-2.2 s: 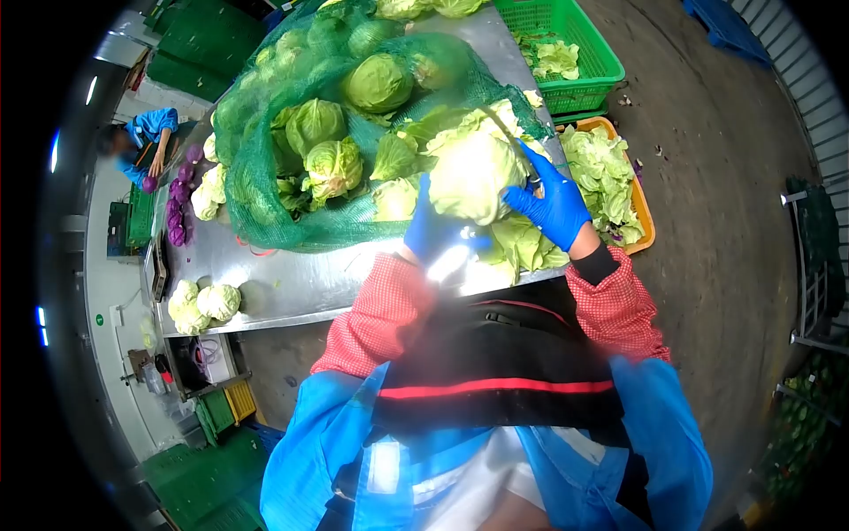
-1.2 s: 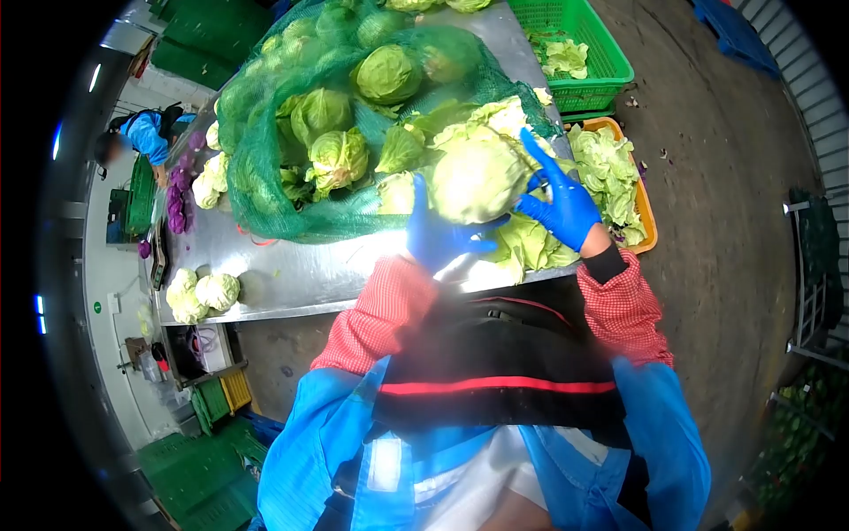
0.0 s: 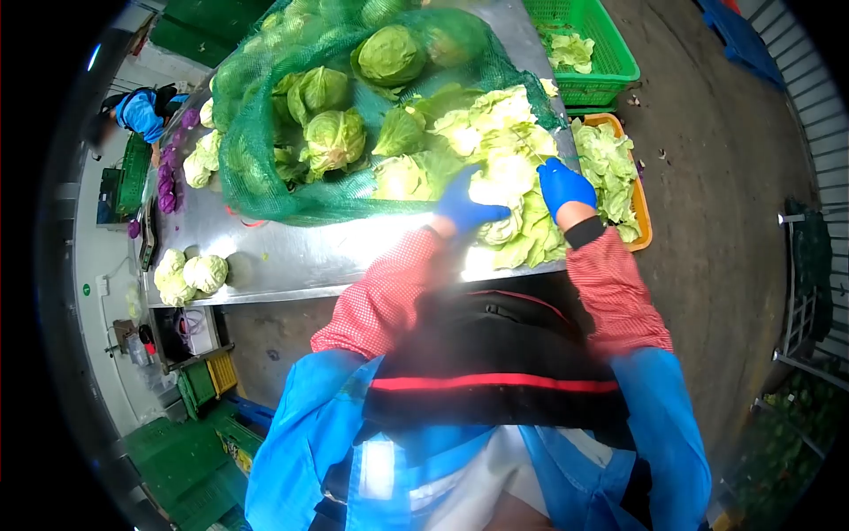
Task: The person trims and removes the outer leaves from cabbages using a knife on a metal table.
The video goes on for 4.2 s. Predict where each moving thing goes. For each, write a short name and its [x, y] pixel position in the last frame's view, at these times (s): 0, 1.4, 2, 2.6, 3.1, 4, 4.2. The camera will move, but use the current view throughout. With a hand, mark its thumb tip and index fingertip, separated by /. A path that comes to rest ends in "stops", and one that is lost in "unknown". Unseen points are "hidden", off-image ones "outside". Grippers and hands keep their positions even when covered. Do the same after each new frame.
pale green cabbage: [499, 196] [492, 198] [490, 198] [473, 180] [468, 172] [466, 182] [476, 188]
curved knife: hidden [521, 171] [520, 181] [572, 145] [570, 143] [476, 164] [464, 163]
left hand: [502, 212]/[474, 164] [513, 219]/[462, 160] [509, 224]/[460, 167] [440, 175]/[472, 167] [426, 169]/[468, 167] [429, 170]/[475, 170] [432, 174]/[471, 177]
right hand: [536, 177]/[543, 178] [515, 206]/[523, 195] [520, 215]/[522, 204] [545, 169]/[552, 158] [552, 164]/[553, 161] [477, 204]/[498, 134] [503, 174]/[512, 143]

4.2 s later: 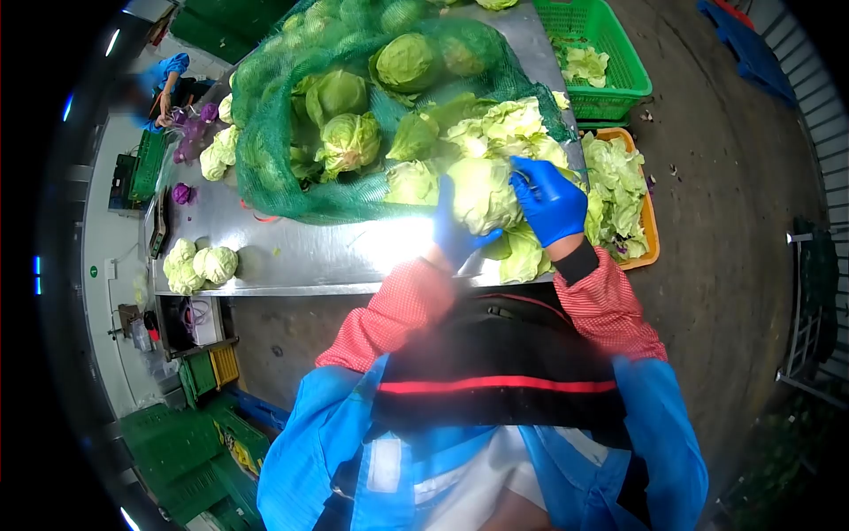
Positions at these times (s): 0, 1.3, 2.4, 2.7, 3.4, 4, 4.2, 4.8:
pale green cabbage: [483, 194] [378, 209] [218, 218] [205, 230] [191, 228] stops
leafy green cabbage: [349, 141] [349, 141] [349, 141] [349, 141] [358, 133] [419, 185] [440, 196] [447, 194]
curved knife: [473, 170] [423, 163] [334, 178] [396, 167] [530, 165] [446, 188] [468, 192] [461, 192]
pile of loose cabbage leaves: [528, 232] [528, 232] [528, 232] [528, 232] [574, 179] hidden hidden hidden
left hand: [443, 179]/[481, 185] [340, 226]/[355, 193] [206, 220]/[220, 219] [203, 222]/[217, 219] [359, 152]/[336, 105] [404, 184]/[399, 163] [430, 212]/[414, 154] [468, 207]/[437, 152]
right hand: [510, 182]/[520, 153] [428, 180]/[417, 192] [330, 206]/[331, 208] [382, 194]/[385, 187] [521, 191]/[529, 172] [452, 201]/[456, 182] [470, 204]/[473, 181] [484, 205]/[487, 205]

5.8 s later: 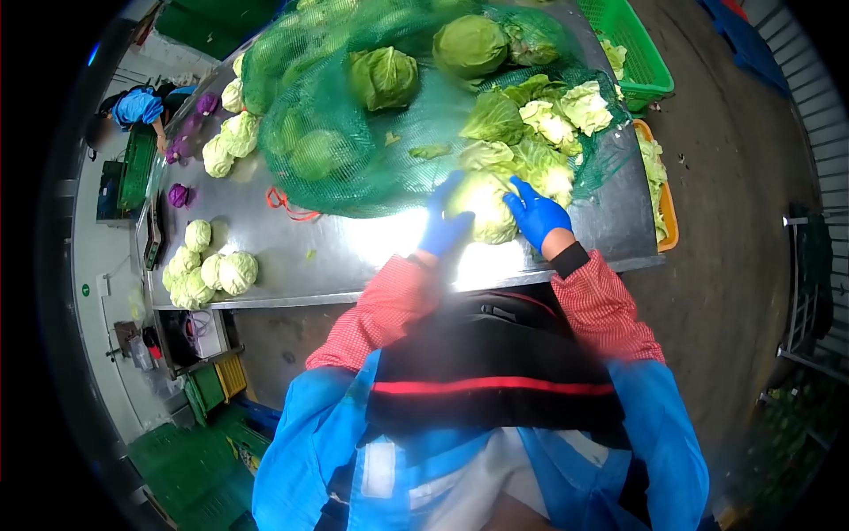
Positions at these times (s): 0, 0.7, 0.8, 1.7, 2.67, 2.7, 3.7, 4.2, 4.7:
leafy green cabbage: [483, 207] [503, 196] [498, 195] [478, 204] [509, 191] [509, 190] [491, 189] [505, 204] [497, 191]
curved knife: [533, 179] [514, 171] [511, 170] hidden [527, 189] [527, 187] hidden hidden hidden
left hand: [482, 217]/[459, 179] [512, 209]/[486, 145] [508, 206]/[481, 146] [482, 233]/[467, 167] [516, 203]/[496, 154] [516, 201]/[496, 153] [501, 216]/[468, 160] [513, 230]/[502, 172] [509, 218]/[484, 163]
right hand: [508, 198]/[518, 176] [543, 179]/[550, 177] [526, 188]/[534, 184] [544, 191]/[557, 180] [549, 217]/[553, 216] [550, 213]/[554, 213] [512, 195]/[551, 165] [545, 216]/[549, 211] [535, 207]/[555, 195]

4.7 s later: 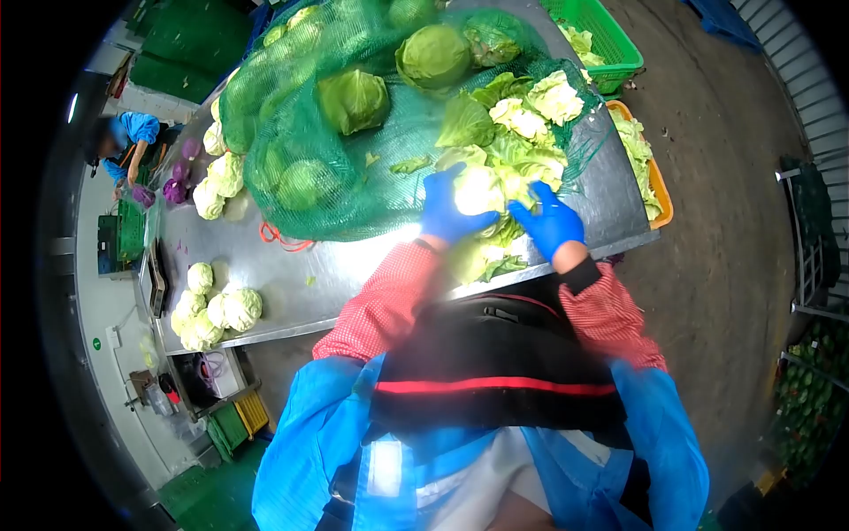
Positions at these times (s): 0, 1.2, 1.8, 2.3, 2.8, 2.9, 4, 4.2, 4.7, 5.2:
leafy green cabbage: [478, 194] [461, 186] [454, 172] [467, 204] [486, 189] [489, 186] [423, 187] [436, 184] [452, 212] [448, 213]
curved knife: hidden hidden [503, 141] [503, 168] [502, 189] [505, 183] hidden hidden hidden hidden
left hand: [493, 219]/[461, 169] [437, 185]/[440, 160] [429, 177]/[439, 143] [480, 240]/[434, 178] [508, 212]/[466, 168] [510, 209]/[465, 164] [438, 219]/[441, 164] [457, 214]/[453, 171] [448, 201]/[462, 177] [480, 226]/[478, 194]
right hand: [515, 204]/[535, 189] [514, 190]/[516, 169] [500, 180]/[505, 153] [504, 198]/[491, 213] [526, 216]/[527, 216] [530, 200]/[534, 202] [490, 183]/[510, 141] [469, 214]/[485, 168] [485, 208]/[486, 161] [493, 214]/[489, 174]

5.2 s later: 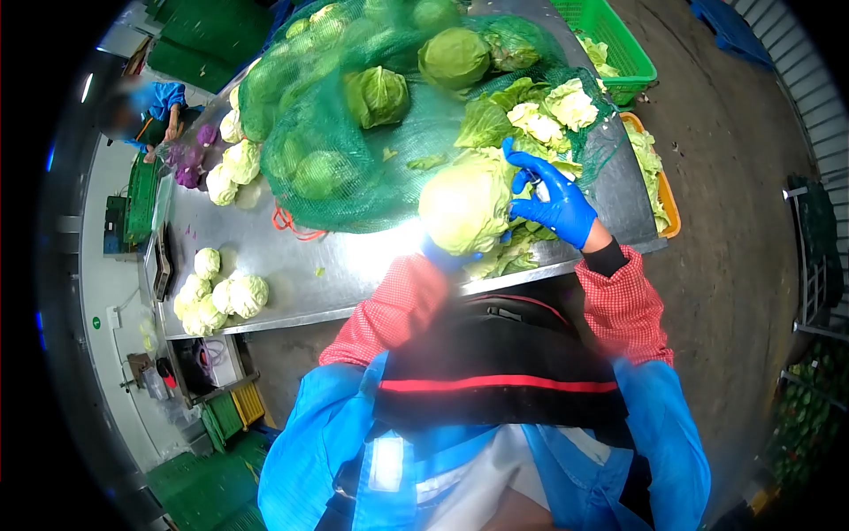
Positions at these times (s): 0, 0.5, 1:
right hand: [510, 208]/[507, 170] [525, 200]/[526, 195] [517, 191]/[515, 173]

